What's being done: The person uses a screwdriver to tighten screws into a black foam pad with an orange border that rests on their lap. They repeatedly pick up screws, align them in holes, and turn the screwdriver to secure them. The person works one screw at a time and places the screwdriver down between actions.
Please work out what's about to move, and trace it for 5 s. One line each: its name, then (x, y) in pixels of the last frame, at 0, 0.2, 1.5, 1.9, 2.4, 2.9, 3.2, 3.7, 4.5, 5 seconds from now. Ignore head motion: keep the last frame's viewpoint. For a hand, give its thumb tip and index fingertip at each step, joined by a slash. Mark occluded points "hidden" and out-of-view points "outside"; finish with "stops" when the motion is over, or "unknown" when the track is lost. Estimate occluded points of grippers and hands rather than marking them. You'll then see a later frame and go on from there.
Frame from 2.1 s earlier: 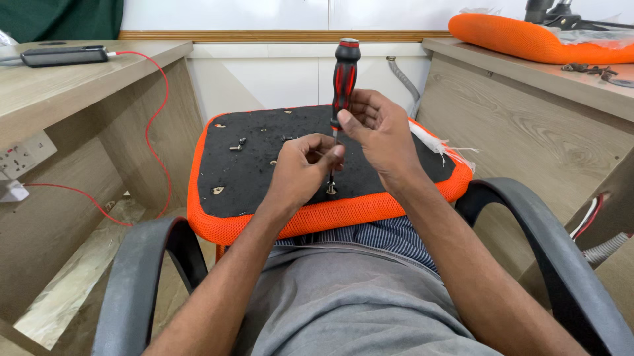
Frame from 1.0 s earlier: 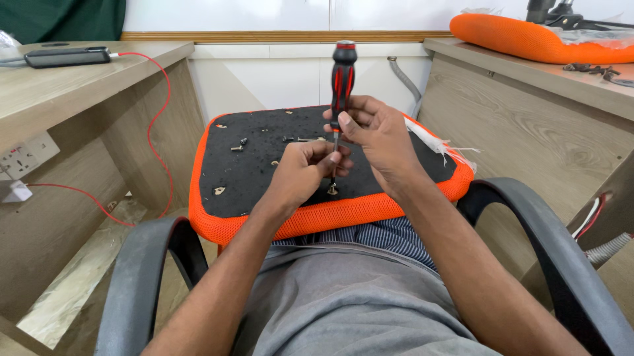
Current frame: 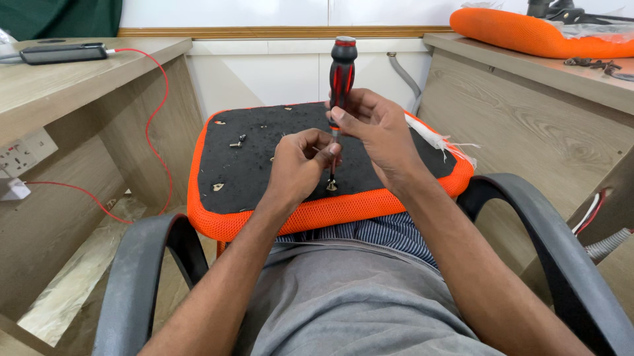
red and black screwdriver: (338, 105) (339, 104) (339, 105) (345, 106) (347, 108) (340, 108) (350, 110) (341, 110) stops
left hand: (338, 145)/(339, 148) (337, 142)/(346, 147) (333, 148)/(347, 145) (345, 154)/(337, 154) (345, 151)/(339, 147) (338, 148)/(343, 153) (345, 156)/(339, 156) stops
right hand: (336, 113)/(333, 97) (335, 112)/(328, 95) (345, 101)/(331, 98) (338, 106)/(343, 100) (337, 106)/(346, 96) (341, 105)/(334, 92) (335, 111)/(344, 101) (335, 100)/(335, 94) (334, 99)/(330, 94) (333, 111)/(346, 101)

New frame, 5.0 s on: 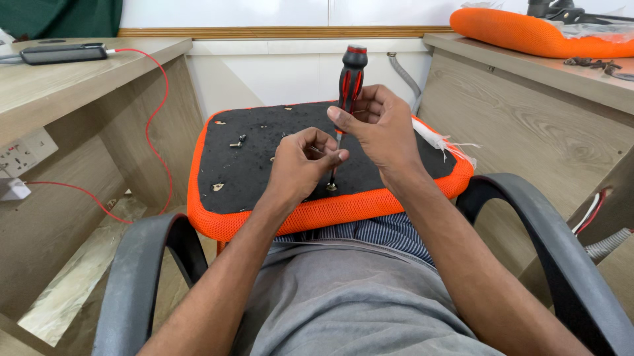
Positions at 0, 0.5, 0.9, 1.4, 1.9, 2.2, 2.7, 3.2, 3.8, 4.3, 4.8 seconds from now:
left hand: (346, 154)/(334, 154) (339, 149)/(344, 148) (337, 150)/(345, 153) (340, 148)/(342, 153) (341, 149)/(344, 156) (334, 144)/(343, 151) (339, 153)/(339, 151) (336, 151)/(341, 152) stops
right hand: (333, 111)/(346, 100) (338, 109)/(340, 95) (338, 108)/(326, 100) (336, 110)/(328, 97) (330, 114)/(329, 102) (334, 117)/(327, 102) (338, 114)/(329, 99) (337, 117)/(327, 106) (332, 123)/(328, 110) (336, 112)/(327, 99) (333, 109)/(321, 95)

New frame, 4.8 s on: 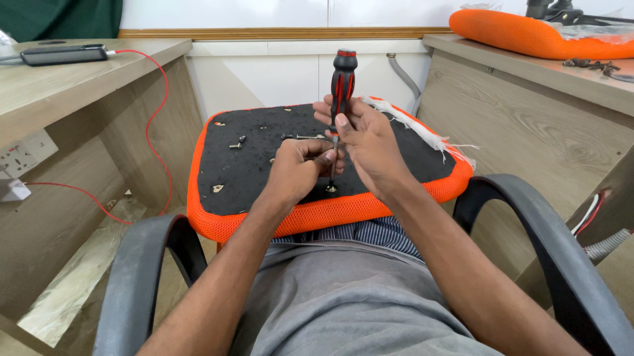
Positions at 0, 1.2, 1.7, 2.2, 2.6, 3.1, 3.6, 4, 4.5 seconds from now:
red and black screwdriver: (338, 115) (341, 117) (346, 117) (413, 118) (393, 148) (389, 151) (402, 155) (436, 157) (477, 156)
left hand: (335, 150)/(343, 153) (340, 154)/(347, 155) (341, 154)/(348, 162) (323, 158)/(319, 149) (305, 143)/(304, 135) (314, 147)/(319, 143) (300, 154)/(307, 141) (294, 142)/(299, 143) (217, 128)/(211, 135)
right hand: (333, 110)/(322, 95) (338, 108)/(328, 97) (340, 106)/(335, 99) (423, 101)/(414, 101) (393, 131)/(391, 135) (386, 136)/(384, 141) (397, 134)/(392, 136) (413, 136)/(423, 145) (439, 165)/(471, 168)

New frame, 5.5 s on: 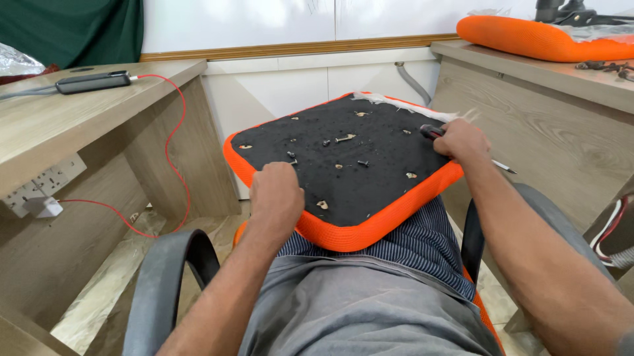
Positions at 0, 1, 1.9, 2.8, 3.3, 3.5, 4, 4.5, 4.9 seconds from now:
red and black screwdriver: (462, 146) (432, 138) (375, 166) (376, 170) (375, 171) (375, 172) (390, 133) (384, 111) (382, 109)
left hand: (296, 190)/(287, 185) (342, 197)/(339, 190) (354, 206)/(350, 201) (351, 201)/(356, 188) (356, 202)/(352, 191) (356, 202)/(351, 194) (352, 198)/(353, 191) (362, 197)/(355, 192) (360, 195)/(354, 189)
right hand: (447, 148)/(442, 139) (411, 123)/(419, 116) (354, 166)/(357, 149) (350, 173)/(353, 155) (351, 176)/(353, 161) (353, 177)/(353, 162) (355, 110)/(376, 126) (364, 70)/(368, 99) (354, 75)/(361, 102)

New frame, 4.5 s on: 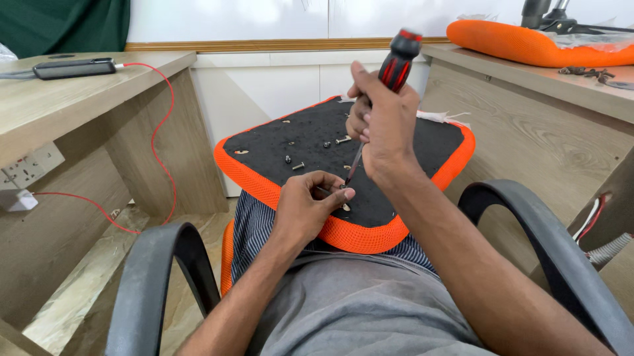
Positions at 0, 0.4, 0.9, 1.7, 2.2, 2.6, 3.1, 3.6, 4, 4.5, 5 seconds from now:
red and black screwdriver: (376, 107) (374, 105) (344, 106) (345, 106) (358, 109) (369, 112) (360, 111) (356, 111) (359, 112) (359, 112) (349, 113)
left hand: (352, 192)/(345, 188) (351, 191)/(344, 184) (349, 181)/(342, 174) (346, 162)/(352, 169) (349, 166)/(357, 175) (351, 167)/(358, 182) (355, 157)/(359, 162) (353, 160)/(354, 162) (355, 166)/(351, 166) (355, 170)/(354, 170) (354, 171)/(356, 177)
right hand: (357, 66)/(361, 95) (348, 70)/(354, 98) (323, 88)/(328, 97) (347, 103)/(343, 102) (358, 96)/(334, 110) (376, 96)/(349, 92) (341, 100)/(336, 104) (356, 110)/(351, 95) (348, 113)/(359, 100) (350, 117)/(357, 109) (362, 109)/(330, 107)

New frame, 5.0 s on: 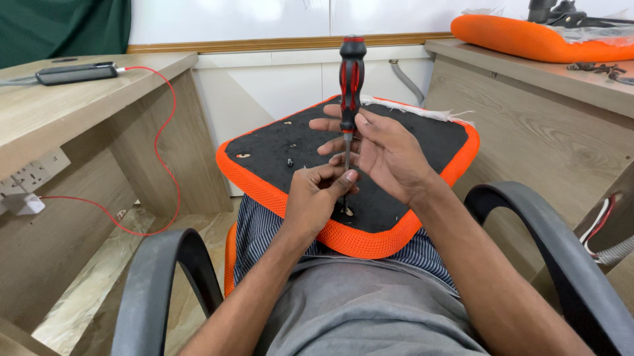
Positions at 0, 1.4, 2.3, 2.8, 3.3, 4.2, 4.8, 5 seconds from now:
right hand: (362, 112)/(330, 111) (374, 116)/(339, 109) (367, 115)/(340, 116) (353, 124)/(350, 115) (352, 131)/(352, 120) (351, 121)/(335, 116) (350, 122)/(337, 117) (361, 116)/(336, 114)

